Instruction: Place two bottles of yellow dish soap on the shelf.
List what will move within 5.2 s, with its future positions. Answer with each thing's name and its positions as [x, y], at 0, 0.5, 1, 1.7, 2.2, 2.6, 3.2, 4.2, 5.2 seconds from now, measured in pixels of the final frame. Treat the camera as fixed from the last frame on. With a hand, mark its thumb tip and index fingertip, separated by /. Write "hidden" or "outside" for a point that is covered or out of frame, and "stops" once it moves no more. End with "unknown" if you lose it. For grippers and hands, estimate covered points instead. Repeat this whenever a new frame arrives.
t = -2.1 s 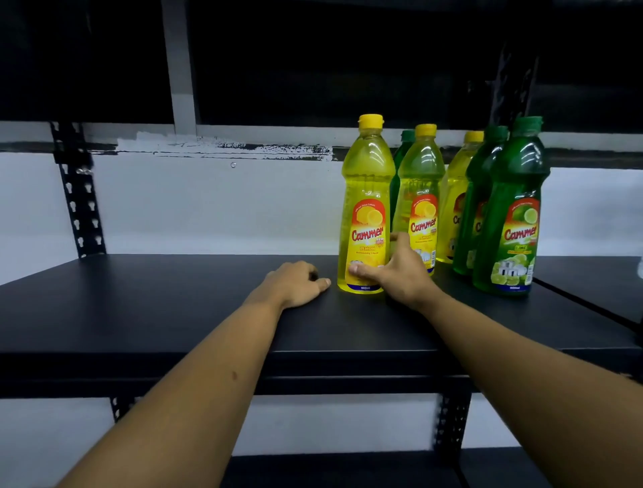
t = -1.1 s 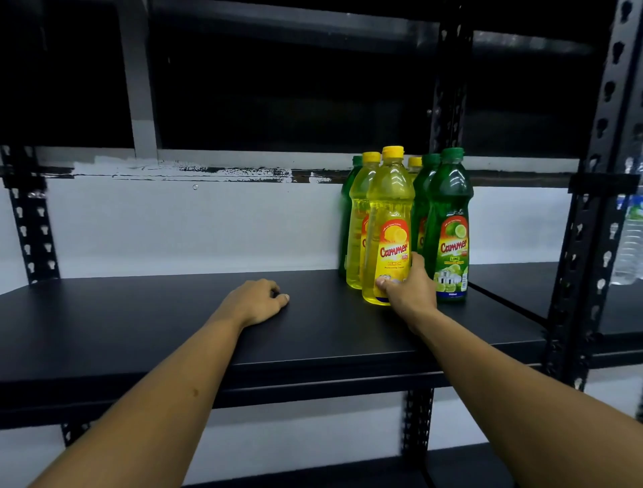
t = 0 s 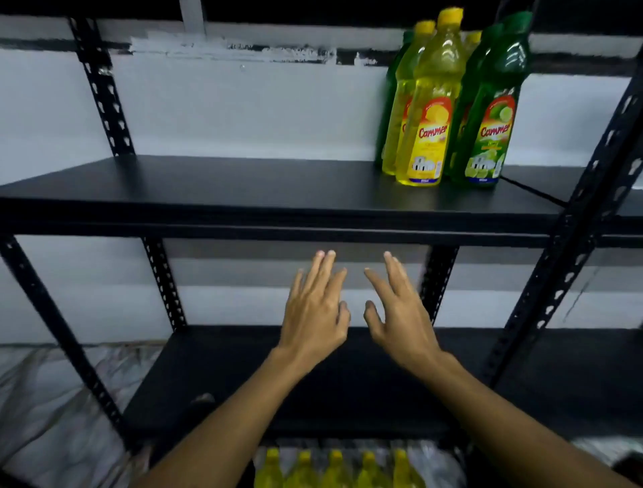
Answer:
yellow dish soap bottle: [405, 473] [405, 473] [415, 467] [420, 476] [404, 477] [394, 476] outside [368, 280] [386, 100]
yellow dish soap bottle: [337, 473] [337, 473] [356, 476] [356, 481] [351, 482] outside outside [250, 303] [273, 75]
left hand: [341, 304]/[340, 269] [333, 433]/[337, 436] outside outside outside outside outside [315, 302]/[254, 256] [313, 98]/[260, 78]
right hand: [370, 303]/[369, 269] [395, 475]/[397, 463] outside outside outside outside outside [343, 294]/[400, 260] [354, 104]/[408, 73]

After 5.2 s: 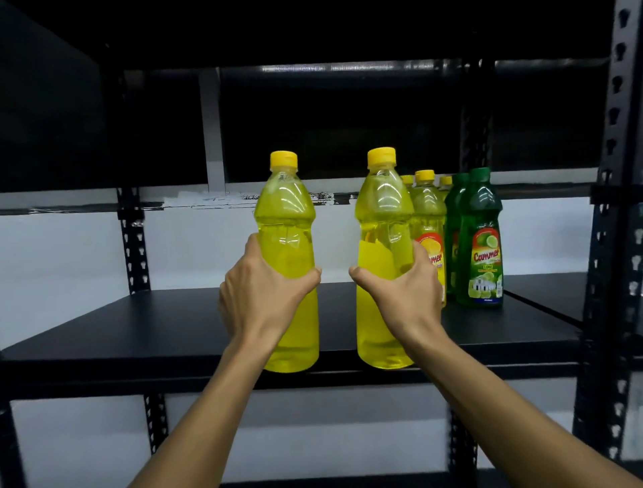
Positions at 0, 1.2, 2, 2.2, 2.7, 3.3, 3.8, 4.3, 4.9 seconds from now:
yellow dish soap bottle: [385, 262] [347, 241] [343, 243] [341, 242] [349, 240] [346, 237] [342, 236] [339, 236] [333, 239]
yellow dish soap bottle: [287, 264] [289, 243] [298, 244] [298, 243] [292, 242] [301, 241] [301, 240] [301, 241] [324, 240]
left hand: [320, 262]/[273, 248] [315, 266]/[268, 238] [313, 265]/[283, 252] [305, 262]/[282, 249] [288, 263]/[275, 259] [309, 276]/[288, 260] [309, 276]/[286, 258] [289, 299]/[274, 305] [290, 298]/[276, 304]
right hand: [357, 265]/[399, 235] [331, 250]/[369, 237] [334, 260]/[361, 247] [338, 259]/[358, 248] [357, 252]/[374, 250] [338, 272]/[363, 255] [334, 270]/[358, 254] [336, 249]/[361, 237] [318, 278]/[337, 262]

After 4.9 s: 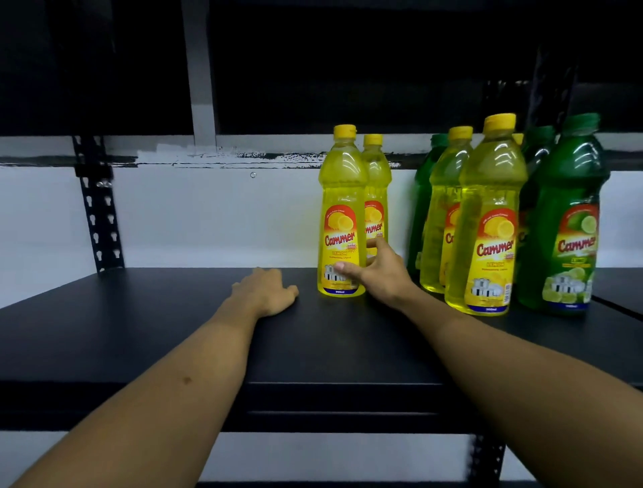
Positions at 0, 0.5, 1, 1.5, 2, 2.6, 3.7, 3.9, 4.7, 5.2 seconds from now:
yellow dish soap bottle: [343, 213] [388, 215] [381, 214] [383, 214] [384, 230] stops
left hand: [295, 287]/[278, 293] [297, 290]/[284, 298] [296, 290]/[287, 295] [297, 294]/[283, 305] [293, 331]/[279, 355] outside outside outside outside outside
right hand: [334, 264]/[359, 243] [380, 263]/[393, 245] [376, 260]/[389, 244] [378, 274]/[396, 279] [396, 331]/[410, 345] outside outside outside outside outside

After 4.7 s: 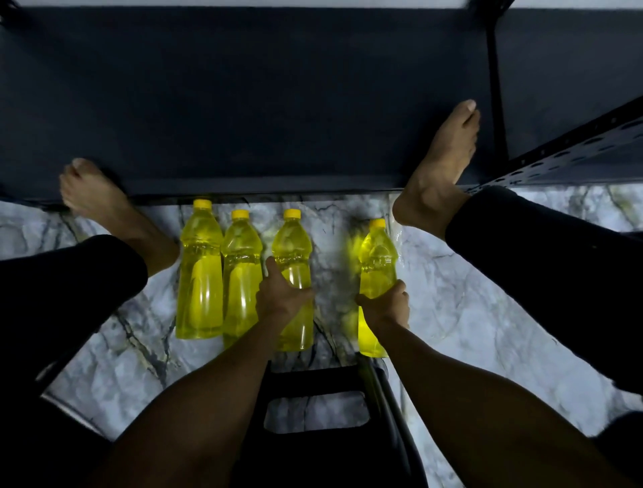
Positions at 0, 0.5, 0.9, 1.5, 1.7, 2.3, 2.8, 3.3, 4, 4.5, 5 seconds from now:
yellow dish soap bottle: [377, 289] [364, 285] [385, 334] hidden hidden hidden hidden hidden hidden hidden hidden
yellow dish soap bottle: [292, 281] [260, 309] [236, 343] hidden hidden hidden hidden hidden hidden hidden hidden
left hand: [321, 288]/[273, 262] [297, 302]/[232, 271] [288, 298]/[190, 263] unknown
right hand: [355, 295]/[392, 287] [337, 285]/[383, 265] [343, 301]/[408, 274] unknown

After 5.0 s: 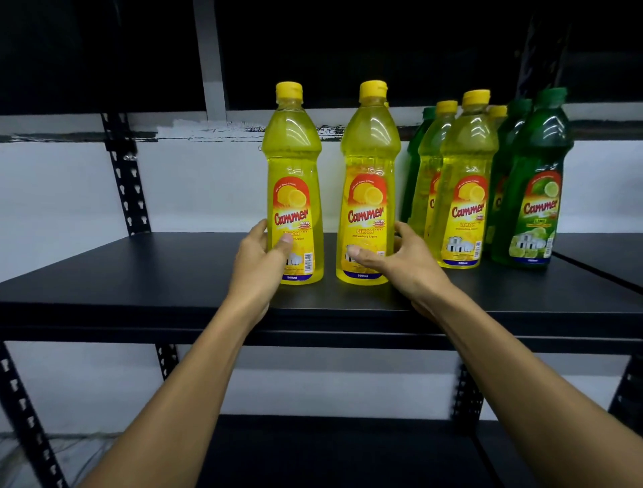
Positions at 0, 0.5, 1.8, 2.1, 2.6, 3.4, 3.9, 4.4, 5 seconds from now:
yellow dish soap bottle: [368, 187] [381, 186] stops
yellow dish soap bottle: [293, 187] [296, 187] [289, 188] [301, 184] [310, 179] stops
left hand: [289, 236]/[288, 221] [308, 250]/[289, 225] [255, 269]/[259, 265] [259, 258]/[263, 261] [269, 244]/[269, 246] [269, 244]/[271, 236] [254, 258]/[253, 263] [243, 280]/[238, 302] [244, 482]/[225, 416]
right hand: [349, 248]/[374, 224] [368, 249]/[392, 235] [282, 263]/[308, 230] [295, 246]/[316, 219] [309, 232]/[325, 209] [306, 229]/[328, 207] [313, 245]/[319, 239] [321, 276]/[328, 285] [329, 481]/[320, 409]

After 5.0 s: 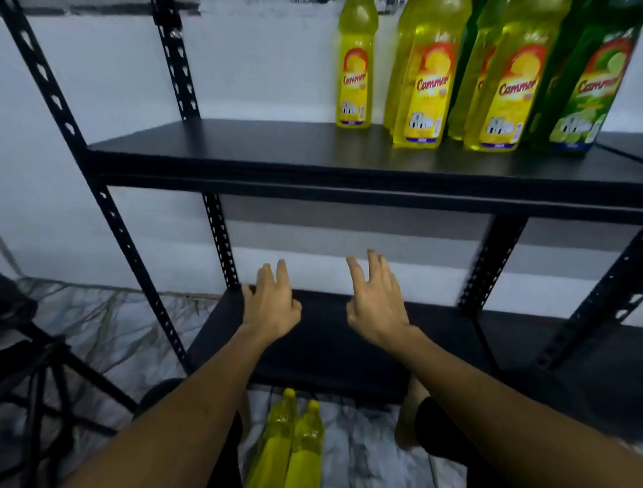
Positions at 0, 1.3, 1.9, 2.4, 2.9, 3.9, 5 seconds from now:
yellow dish soap bottle: [306, 450] [325, 455] [334, 467] [364, 479] [368, 466] [375, 282] [391, 32]
yellow dish soap bottle: [273, 443] [270, 440] [280, 444] [301, 479] [312, 466] [296, 207] [296, 8]
left hand: [294, 298]/[279, 258] [292, 464]/[251, 436] [306, 461]/[274, 456] [325, 487]/[289, 481] [336, 461]/[307, 458] [321, 243]/[305, 219] [321, 138]/[304, 111]
right hand: [357, 302]/[353, 256] [309, 485]/[345, 470] [314, 486]/[346, 484] outside/[390, 475] [341, 436]/[364, 451] [347, 286]/[349, 285] [342, 155]/[346, 133]

